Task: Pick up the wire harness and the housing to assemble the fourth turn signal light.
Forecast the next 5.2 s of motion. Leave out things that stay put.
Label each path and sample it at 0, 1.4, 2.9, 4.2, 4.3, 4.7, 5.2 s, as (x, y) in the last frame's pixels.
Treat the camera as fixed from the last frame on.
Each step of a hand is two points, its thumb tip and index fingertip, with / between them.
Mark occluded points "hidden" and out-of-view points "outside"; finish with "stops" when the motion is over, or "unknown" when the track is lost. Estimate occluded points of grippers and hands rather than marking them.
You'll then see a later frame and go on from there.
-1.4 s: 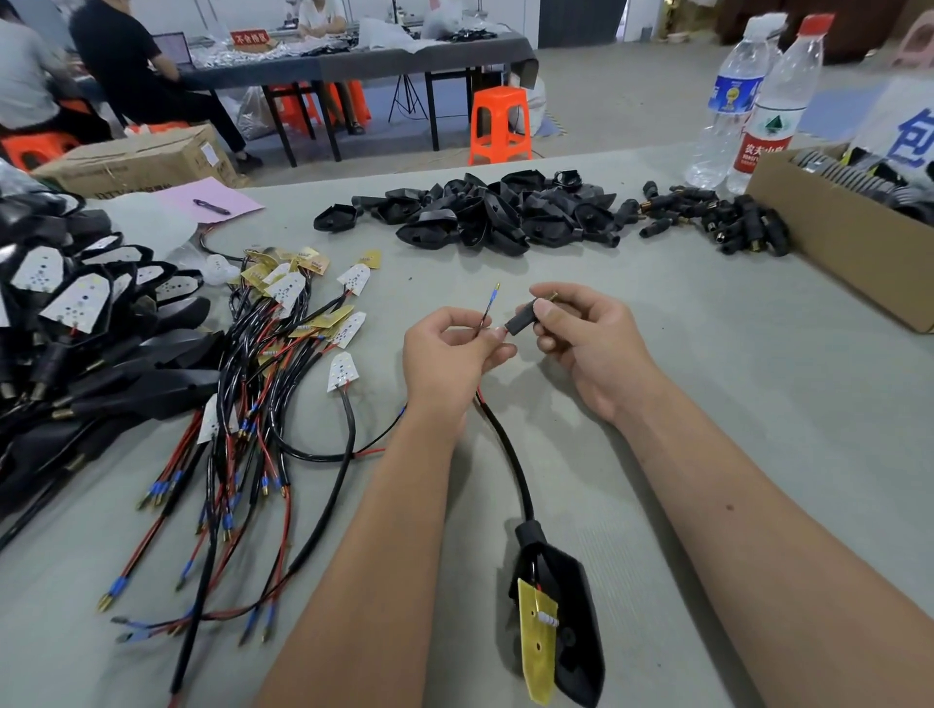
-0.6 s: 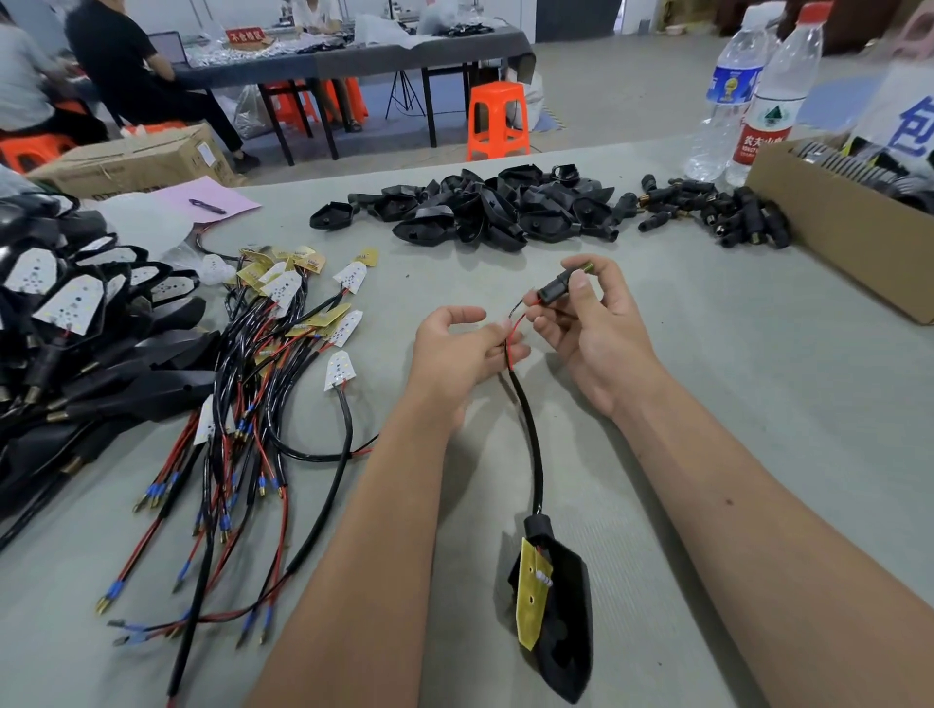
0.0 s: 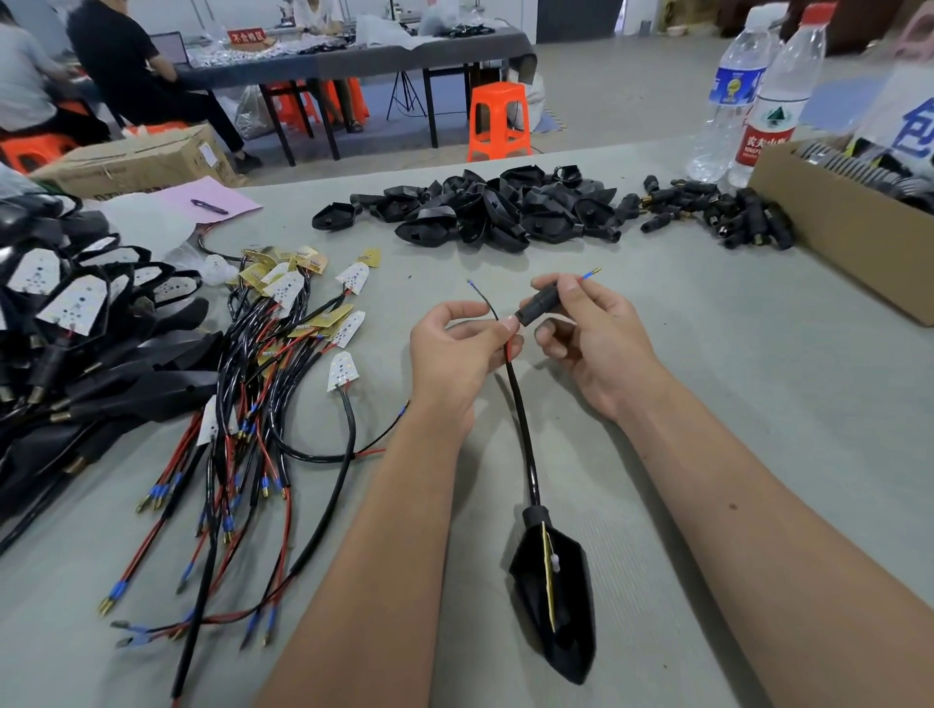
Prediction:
black turn signal housing: (556, 596) (587, 585) (589, 583) (601, 554) (600, 558) (571, 574) (531, 533)
wire harness with LED board: (522, 420) (571, 416) (555, 413) (537, 408) (538, 408) (533, 409) (523, 383)
black threaded mounting stem: (539, 304) (551, 302) (551, 299) (567, 301) (569, 301) (552, 311) (569, 306)
left hand: (511, 325)/(486, 315) (503, 323)/(505, 334) (514, 324)/(517, 327) (538, 334)/(540, 336) (541, 335)/(542, 337) (541, 331)/(535, 333) (545, 351)/(537, 348)
right hand: (560, 279)/(535, 288) (574, 281)/(546, 285) (573, 277)/(549, 282) (586, 280)/(565, 273) (588, 282)/(571, 270) (576, 277)/(549, 282) (626, 278)/(600, 282)

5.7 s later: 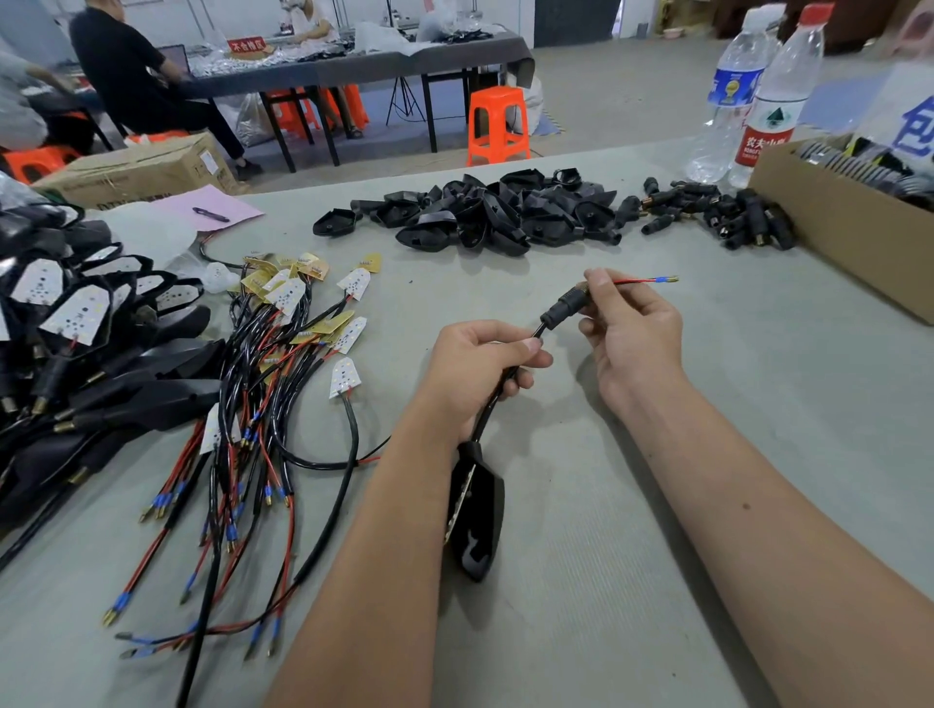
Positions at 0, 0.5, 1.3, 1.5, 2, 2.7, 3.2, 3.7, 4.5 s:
black turn signal housing: (476, 515) (480, 504) (481, 498) (487, 498) (490, 497) (497, 496) (498, 494) (501, 492) (488, 489)
wire harness with LED board: (505, 378) (506, 354) (501, 345) (505, 347) stops
black threaded mounting stem: (565, 307) (551, 314) stops
left hand: (532, 348)/(536, 349) (514, 348)/(519, 351) (509, 339)/(513, 347) (514, 338)/(511, 350) (522, 339)/(520, 349) (519, 345)/(522, 355) (518, 339)/(521, 346) (510, 337)/(512, 348) (526, 348)/(517, 346)
right hand: (589, 278)/(587, 280) (580, 285)/(570, 284) (577, 288)/(568, 296) (577, 286)/(568, 300) (565, 289)/(562, 294) (569, 287)/(558, 297) (570, 279)/(562, 309) (564, 284)/(552, 309) (595, 283)/(577, 288)

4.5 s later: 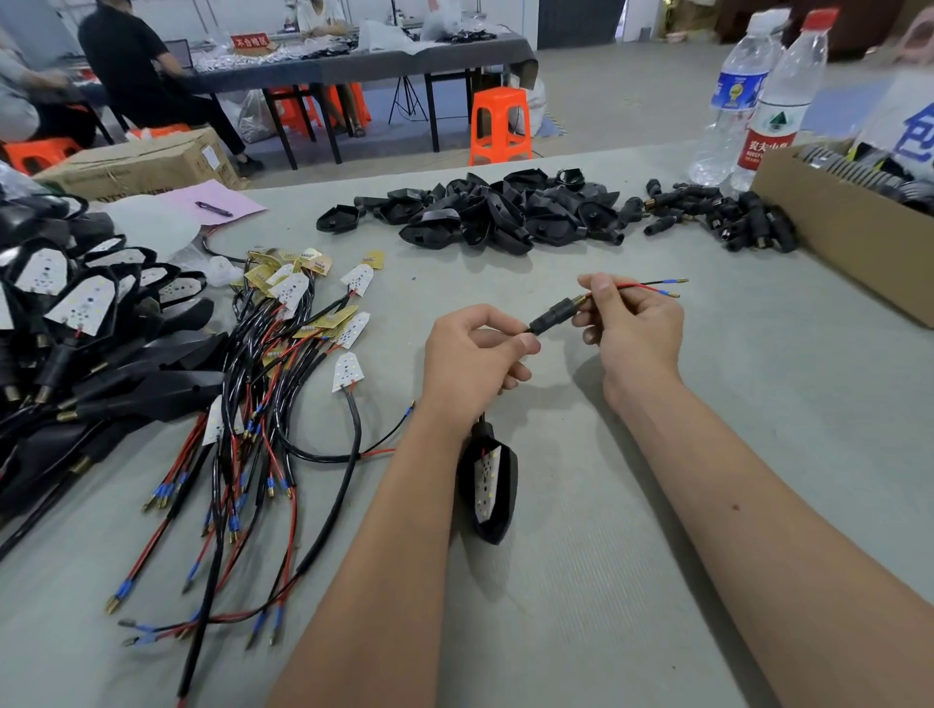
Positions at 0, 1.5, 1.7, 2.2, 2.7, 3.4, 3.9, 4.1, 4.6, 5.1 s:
black turn signal housing: (489, 485) (478, 475) (480, 476) (477, 452) (478, 442) (490, 400) (474, 377) (475, 374) (476, 383) (465, 392)
wire harness with LED board: (514, 340) (511, 340) (515, 338) (528, 337) (523, 328) (538, 314) (539, 304) (534, 315) (566, 297) (568, 310)
black threaded mounting stem: (553, 315) (538, 317) (545, 318) (555, 311) (543, 314) (568, 296) (573, 292) (565, 299) (543, 314) (523, 338)
left hand: (529, 345)/(520, 342) (526, 336)/(519, 339) (531, 338)/(524, 340) (520, 351)/(518, 354) (513, 335)/(510, 343) (506, 312)/(518, 338) (502, 325)/(509, 323) (503, 333)/(508, 334) (518, 331)/(511, 324) (517, 362)/(512, 341)
right hand: (598, 281)/(581, 286) (569, 284)/(556, 301) (580, 281)/(568, 298) (570, 288)/(571, 297) (559, 294)/(560, 299) (588, 277)/(584, 287) (622, 265)/(599, 281) (608, 269)/(591, 286) (583, 273)/(571, 291) (603, 268)/(566, 284)

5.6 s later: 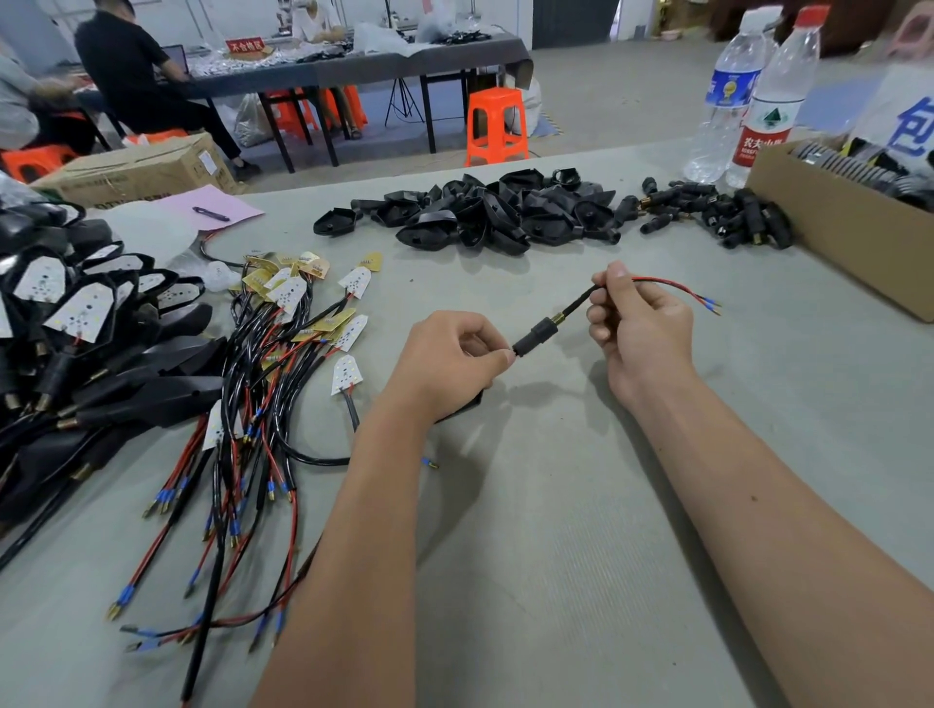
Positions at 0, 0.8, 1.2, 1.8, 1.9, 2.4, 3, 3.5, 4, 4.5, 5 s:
black turn signal housing: (464, 396) (467, 381) (464, 352) (463, 340) (463, 338) (466, 339) (463, 338) (477, 342) (481, 338) (483, 341) (492, 344)
wire harness with LED board: (578, 302) (585, 286) (593, 290) (586, 288) (587, 288) (583, 289) (585, 294) (585, 297) (583, 302) (583, 300) (599, 295)
black threaded mounting stem: (536, 336) (533, 315) (545, 309) (521, 317) (521, 316) (526, 313) (523, 318) (528, 322) (521, 327) (519, 331) (539, 319)
left hand: (502, 357)/(502, 362) (501, 340)/(494, 343) (502, 363)/(487, 346) (504, 352)/(488, 336) (502, 350)/(487, 333) (497, 343)/(506, 335) (491, 329)/(500, 342) (512, 342)/(509, 342) (511, 350)/(506, 346) (523, 346)/(511, 338) (469, 387)/(458, 353)
right hand: (608, 268)/(591, 286) (565, 283)/(554, 297) (575, 283)/(566, 290) (555, 290)/(553, 291) (550, 298)/(550, 293) (551, 300)/(559, 282) (546, 316)/(551, 299) (548, 311)/(555, 301) (536, 321)/(546, 310) (541, 309)/(543, 303) (568, 296)/(570, 294)

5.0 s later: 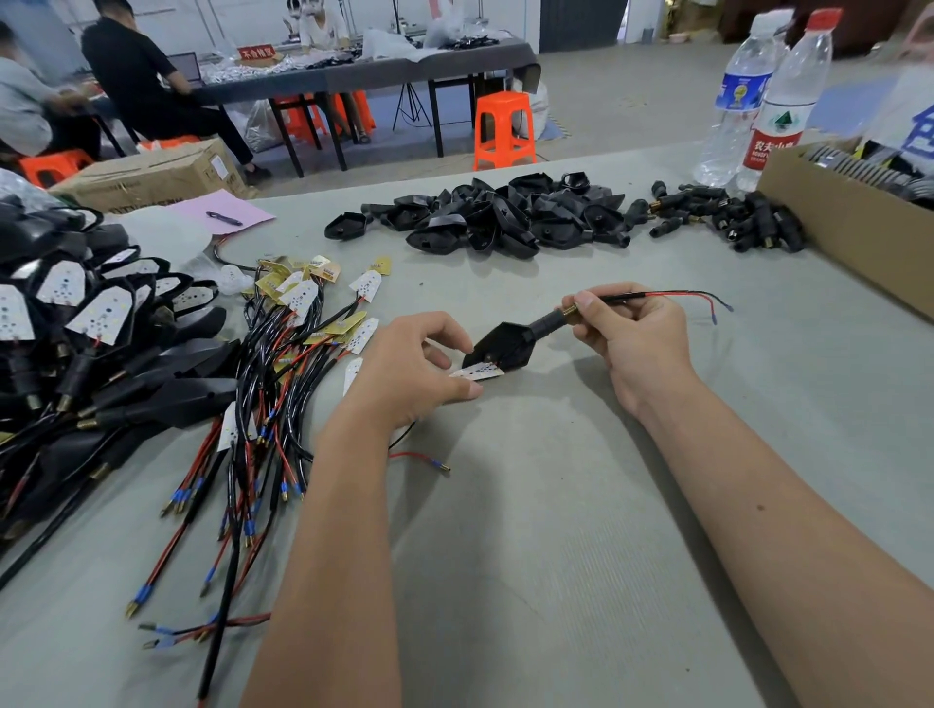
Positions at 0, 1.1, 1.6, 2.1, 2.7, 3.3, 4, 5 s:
black turn signal housing: (502, 347) (506, 325) (500, 340) (507, 313) (530, 318) (528, 310) (519, 321) (506, 320)
wire harness with LED board: (610, 299) (617, 300) (610, 302) (620, 296) (626, 293) (639, 294) (637, 295) (632, 292)
black threaded mounting stem: (549, 323) (556, 318) (548, 328) (561, 304) (571, 308) (575, 301) (567, 307) (557, 302)
left hand: (479, 391)/(469, 356) (468, 335)/(466, 320) (457, 344)/(443, 324) (458, 337)/(444, 326) (480, 337)/(467, 329) (496, 322)/(490, 315) (488, 324)/(486, 316) (477, 326)/(473, 320)
right hand: (578, 300)/(580, 298) (583, 303)/(595, 298) (575, 307)/(584, 314) (594, 287)/(601, 290) (576, 293)/(576, 293) (580, 291)/(581, 289) (567, 298)/(569, 294) (588, 274)/(559, 321)

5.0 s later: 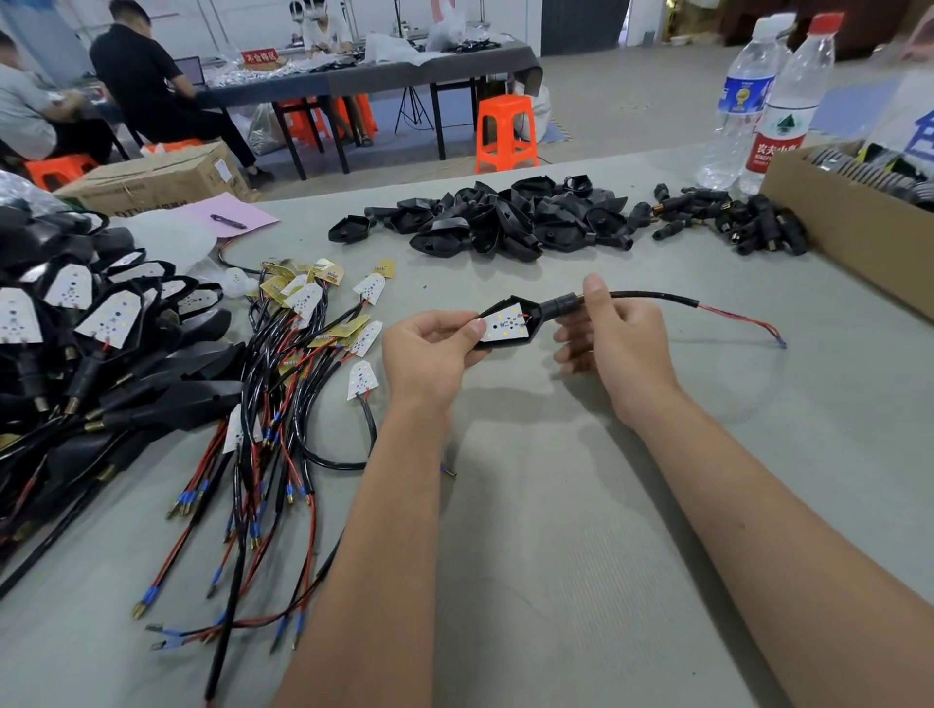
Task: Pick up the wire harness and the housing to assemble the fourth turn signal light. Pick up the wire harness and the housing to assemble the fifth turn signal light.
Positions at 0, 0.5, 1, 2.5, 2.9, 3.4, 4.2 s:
black turn signal housing: (509, 323) (475, 326) (346, 252) (127, 295) stops
wire harness with LED board: (635, 295) (569, 350) (306, 377) hidden hidden hidden hidden
black threaded mounting stem: (560, 305) (522, 337) (340, 307) (83, 351) stops
wire harness with LED board: (371, 423) (371, 423) (371, 423) (442, 462) (584, 340) (622, 290) (638, 281)
black turn signal housing: hidden hidden hidden hidden hidden (511, 250) (497, 300)
left hand: (481, 329)/(477, 323) (431, 306)/(437, 314) (307, 363)/(331, 375) (402, 307)/(404, 355) (576, 314)/(582, 345) (554, 263)/(528, 261) (512, 310)/(469, 291)
right hand: (591, 277)/(562, 324) (518, 344)/(522, 340) (313, 295)/(327, 312) (428, 339)/(441, 367) (577, 284)/(572, 305) (607, 292)/(613, 286) (621, 285)/(618, 288)

